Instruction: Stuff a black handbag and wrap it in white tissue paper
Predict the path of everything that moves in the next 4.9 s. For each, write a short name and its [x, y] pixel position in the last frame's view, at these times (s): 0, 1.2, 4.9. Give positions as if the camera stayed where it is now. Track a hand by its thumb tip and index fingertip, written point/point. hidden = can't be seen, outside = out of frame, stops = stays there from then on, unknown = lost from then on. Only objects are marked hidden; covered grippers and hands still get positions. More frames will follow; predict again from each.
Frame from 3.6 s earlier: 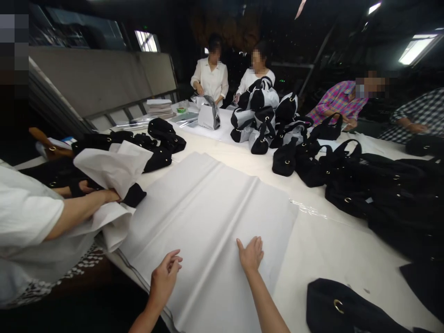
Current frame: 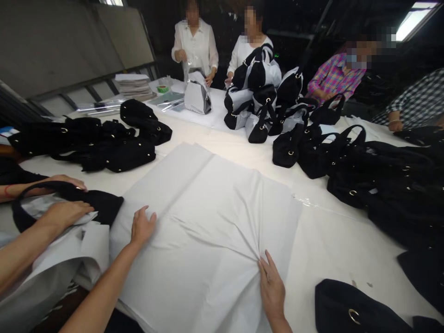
white tissue paper sheet: [208, 236] [227, 237] hidden
left hand: [154, 212]/[147, 205] [219, 206]/[216, 209] unknown
right hand: [258, 263]/[256, 256] [278, 254]/[276, 247] unknown

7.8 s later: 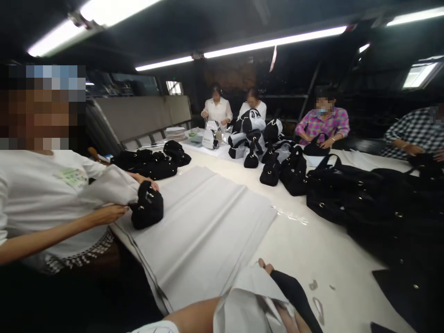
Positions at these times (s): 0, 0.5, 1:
white tissue paper sheet: [301, 322] [278, 295] outside
black handbag with gold rings: [275, 293] [276, 286] [297, 324]

